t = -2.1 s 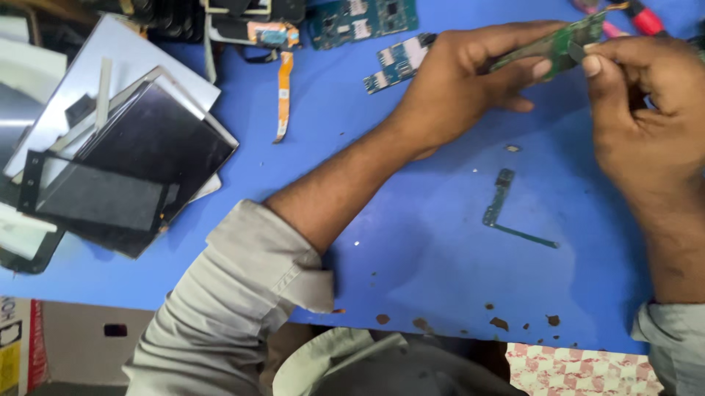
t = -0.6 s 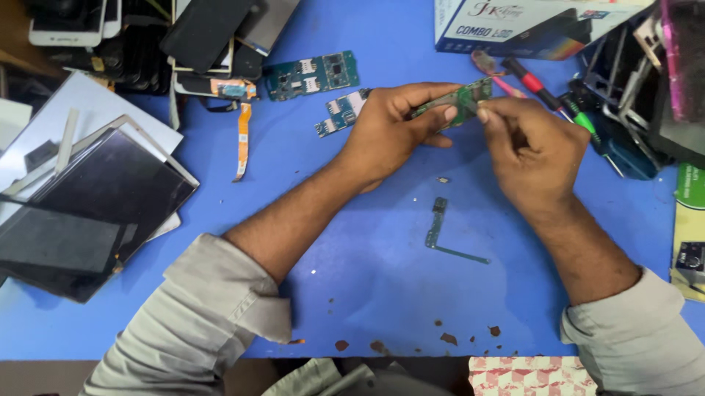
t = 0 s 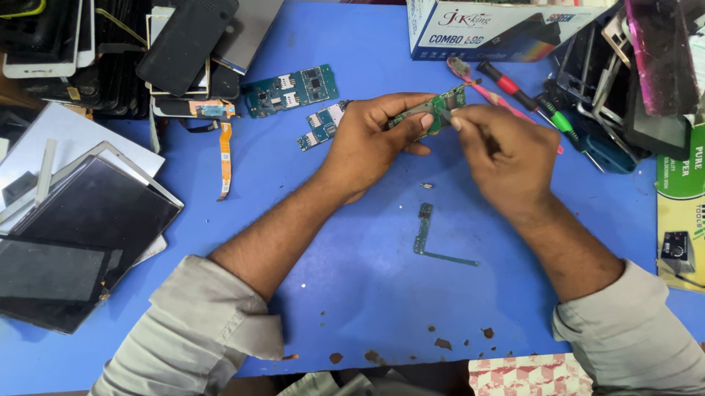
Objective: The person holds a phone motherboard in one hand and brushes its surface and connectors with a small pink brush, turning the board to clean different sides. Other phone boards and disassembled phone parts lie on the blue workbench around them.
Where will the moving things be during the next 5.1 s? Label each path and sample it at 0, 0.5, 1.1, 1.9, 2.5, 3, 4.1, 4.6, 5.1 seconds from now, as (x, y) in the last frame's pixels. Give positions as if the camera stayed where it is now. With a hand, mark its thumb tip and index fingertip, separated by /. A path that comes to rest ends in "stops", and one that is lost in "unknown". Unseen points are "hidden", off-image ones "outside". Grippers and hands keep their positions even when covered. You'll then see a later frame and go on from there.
green phone motherboard: (430, 112) (431, 115) (435, 115) (435, 124) (426, 124) (421, 123) (398, 117) hidden hidden
left hand: (428, 120)/(441, 98) (430, 122)/(443, 102) (433, 123)/(447, 103) (435, 127)/(450, 112) (428, 126)/(442, 112) (427, 124)/(438, 113) (402, 122)/(407, 114) unknown
right hand: (460, 118)/(462, 112) (458, 120)/(461, 111) (461, 123)/(464, 113) (460, 127)/(462, 113) (451, 130)/(452, 118) (444, 133)/(445, 118) (420, 138)/(424, 117) (417, 150)/(420, 131) (435, 142)/(436, 119)

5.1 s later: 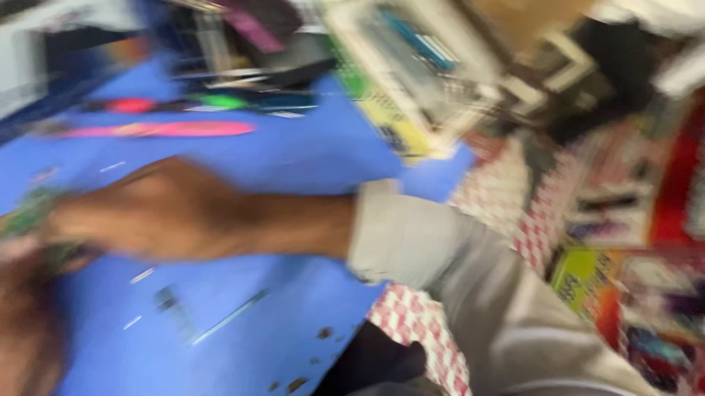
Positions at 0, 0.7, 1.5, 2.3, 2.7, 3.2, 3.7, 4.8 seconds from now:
right hand: (84, 234)/(36, 224) (101, 200)/(111, 191) (99, 195)/(105, 186) (92, 196)/(104, 191) (92, 198)/(95, 193) (98, 190)/(103, 186) (98, 211)/(81, 202) (97, 201)/(91, 190)

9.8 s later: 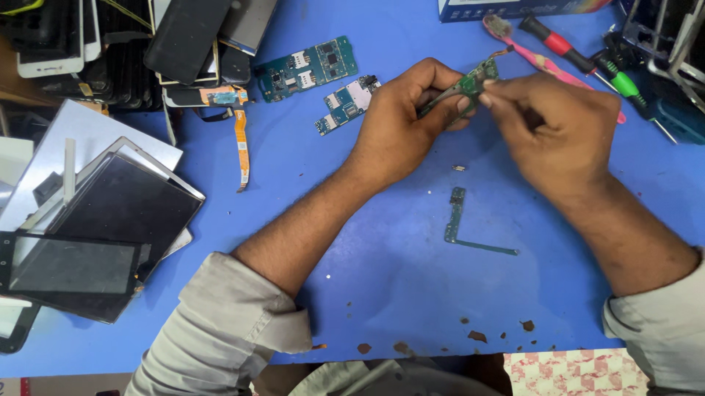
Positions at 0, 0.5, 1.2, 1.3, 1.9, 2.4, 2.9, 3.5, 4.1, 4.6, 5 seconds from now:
green phone motherboard: (464, 87) (465, 86) (464, 88) (465, 88) (465, 89) (467, 91) (465, 90) (441, 66) (451, 69) (451, 67) (455, 72)
pink toothbrush: (553, 68) (553, 68) (553, 68) (553, 68) (553, 68) (553, 68) (553, 68) (553, 68) (548, 65) (510, 80) (524, 70)
left hand: (464, 99)/(467, 92) (465, 99)/(467, 92) (464, 101)/(468, 94) (466, 101)/(469, 94) (463, 101)/(467, 90) (465, 103)/(469, 94) (463, 104)/(465, 95) (439, 70)/(441, 62) (443, 81)/(449, 61) (448, 77)/(454, 53) (456, 81)/(462, 56)
right hand: (487, 98)/(491, 91) (490, 101)/(493, 95) (486, 94)/(490, 89) (489, 97)/(490, 90) (494, 94)/(500, 93) (493, 91)/(502, 96) (491, 94)/(502, 98) (511, 73)/(515, 74) (542, 78)/(550, 68) (517, 80)/(516, 79) (521, 70)/(528, 70)

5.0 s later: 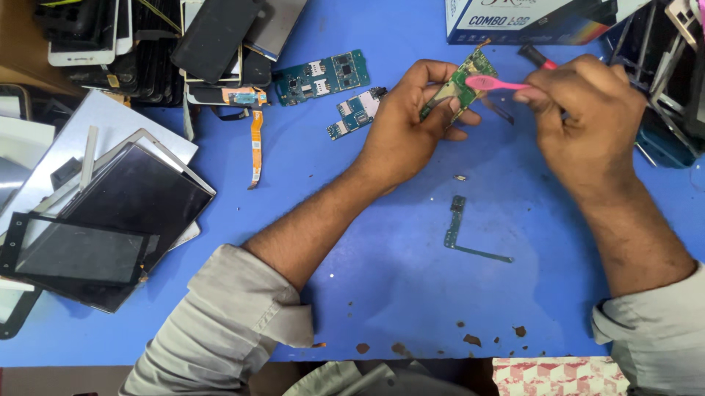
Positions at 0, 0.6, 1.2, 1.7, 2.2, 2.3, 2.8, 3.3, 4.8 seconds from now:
green phone motherboard: (457, 90) (460, 90) (468, 96) (469, 99) (465, 92) stops
pink toothbrush: (525, 88) (527, 86) (527, 91) (527, 96) (533, 90) (543, 83) (512, 100) (537, 81) (539, 85)
left hand: (458, 98)/(465, 77) (460, 101)/(465, 78) (464, 107)/(470, 83) (463, 111)/(470, 89) (458, 108)/(464, 85) (458, 106)/(463, 84) (458, 104)/(459, 87) (460, 107)/(458, 93) (459, 108)/(455, 91)
right hand: (517, 92)/(523, 92) (533, 98)/(520, 100) (538, 105)/(525, 106) (527, 101)/(531, 105) (512, 103)/(523, 104) (515, 101)/(527, 100) (508, 104)/(527, 103) (514, 103)/(529, 95) (517, 103)/(533, 98)

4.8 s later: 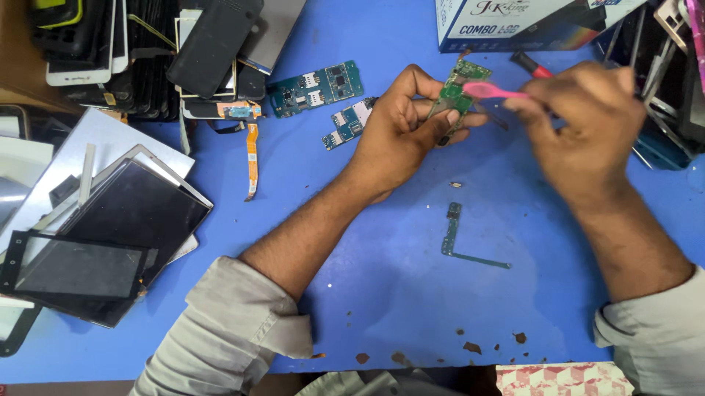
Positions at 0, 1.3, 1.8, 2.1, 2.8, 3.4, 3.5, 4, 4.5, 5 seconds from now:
green phone motherboard: (456, 97) (464, 100) (463, 103) (464, 101) (463, 105) (472, 108) (467, 109) (467, 114) (470, 114) (462, 121)
pink toothbrush: (523, 96) (501, 118) (528, 99) (509, 112) (524, 107) (516, 118) (534, 100) (528, 113) (520, 120) (548, 105)
left hand: (451, 115)/(447, 99) (457, 116)/(450, 103) (457, 118)/(453, 103) (455, 118)/(454, 103) (457, 119)/(452, 107) (465, 125)/(460, 113) (462, 124)/(457, 112) (461, 126)/(456, 114) (460, 131)/(457, 115) (455, 131)/(449, 118)
right hand: (509, 110)/(525, 104) (500, 117)/(512, 117) (508, 107)/(525, 105) (504, 113)/(518, 112) (498, 118)/(517, 114) (501, 118)/(524, 123) (507, 109)/(535, 116) (505, 119)/(531, 123) (489, 125)/(526, 130) (499, 112)/(538, 119)

